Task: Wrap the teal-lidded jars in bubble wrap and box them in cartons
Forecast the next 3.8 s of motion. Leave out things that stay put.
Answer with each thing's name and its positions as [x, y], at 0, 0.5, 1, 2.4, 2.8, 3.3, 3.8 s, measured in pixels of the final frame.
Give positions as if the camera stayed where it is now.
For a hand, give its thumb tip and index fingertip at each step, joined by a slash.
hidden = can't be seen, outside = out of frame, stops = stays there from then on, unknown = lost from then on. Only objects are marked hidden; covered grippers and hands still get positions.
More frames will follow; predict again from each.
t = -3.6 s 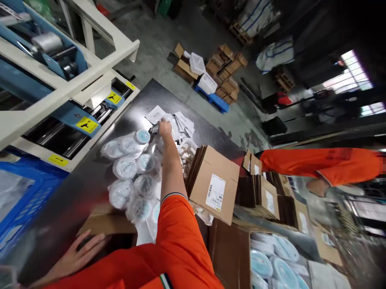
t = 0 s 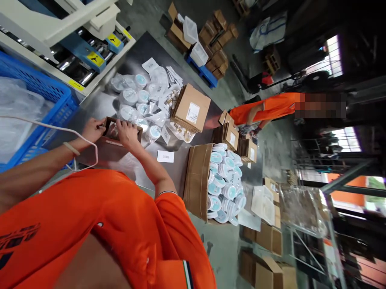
small brown carton: [118, 135] [121, 135] [121, 139] [110, 148] stops
bubble-wrapped teal-lidded jars: [128, 82] [128, 82] [128, 82] [131, 88] [132, 89] [126, 84] [122, 87]
left hand: [105, 128]/[105, 121] [118, 134]/[116, 133] [120, 133]/[114, 128] [141, 82]/[143, 81] [143, 85]/[144, 81] [139, 80]/[139, 80] [132, 80]/[130, 79]
right hand: [118, 131]/[116, 125] [125, 133]/[120, 128] [133, 129]/[132, 128] [117, 156]/[120, 147] [117, 157]/[120, 149] [114, 159]/[119, 146] [118, 157]/[122, 144]

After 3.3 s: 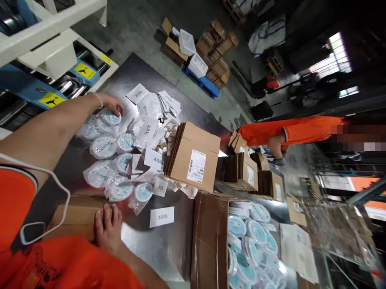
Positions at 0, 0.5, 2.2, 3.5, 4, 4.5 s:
small brown carton: [78, 218] [79, 217] [64, 137] [71, 87] hidden hidden
bubble-wrapped teal-lidded jars: [103, 123] [94, 131] outside [37, 208] [101, 176] [117, 169]
left hand: [120, 116]/[121, 116] [108, 121]/[105, 121] outside [17, 221]/[29, 218] [91, 160]/[90, 158] [116, 154]/[107, 148]
right hand: [82, 235]/[92, 213] [90, 229]/[96, 209] [59, 154]/[84, 140] [69, 88]/[85, 85] [120, 212]/[120, 206] [186, 177]/[187, 161]

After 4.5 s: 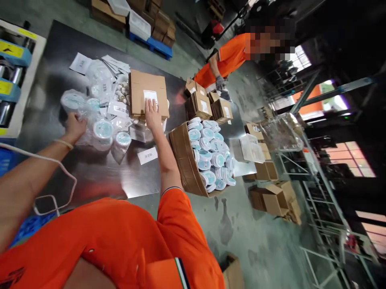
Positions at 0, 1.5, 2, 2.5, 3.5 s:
small brown carton: [149, 94] [68, 178] [70, 178] [80, 170] [62, 175]
bubble-wrapped teal-lidded jars: [96, 132] [78, 145] [78, 145] [78, 145] [81, 144]
right hand: [150, 113]/[147, 103] [93, 166]/[83, 154] [68, 195]/[70, 193] [79, 171]/[79, 158] [103, 145]/[99, 138]

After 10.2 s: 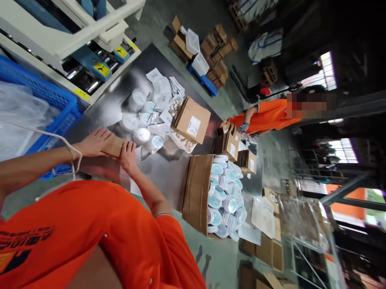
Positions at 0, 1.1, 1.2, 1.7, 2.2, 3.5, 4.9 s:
small brown carton: [113, 146] [130, 83] [131, 79] [115, 53] hidden hidden hidden
small brown carton: [194, 120] [194, 120] [194, 120] [194, 120] [193, 118] [104, 161] [108, 144]
left hand: [109, 152]/[112, 135] [107, 127]/[101, 115] [107, 127]/[101, 115] [106, 126]/[98, 111] [102, 122]/[96, 109] [118, 140]/[117, 142] [104, 138]/[81, 121]

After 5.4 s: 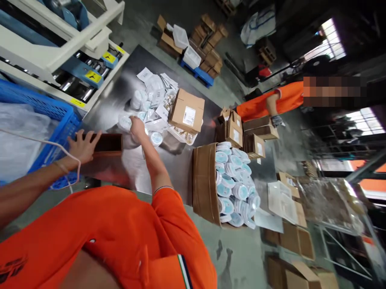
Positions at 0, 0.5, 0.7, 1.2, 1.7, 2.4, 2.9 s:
small brown carton: [106, 146] [107, 146] [113, 144] [117, 146] [118, 141] [122, 144] [126, 144]
bubble-wrapped teal-lidded jars: [125, 123] [127, 120] [128, 119] [114, 144] [124, 146] stops
left hand: [92, 155]/[100, 133] [98, 154]/[101, 133] [108, 152]/[102, 127] [114, 150]/[117, 132] [115, 150]/[116, 151] [117, 151]/[114, 133] [117, 151]/[119, 134]

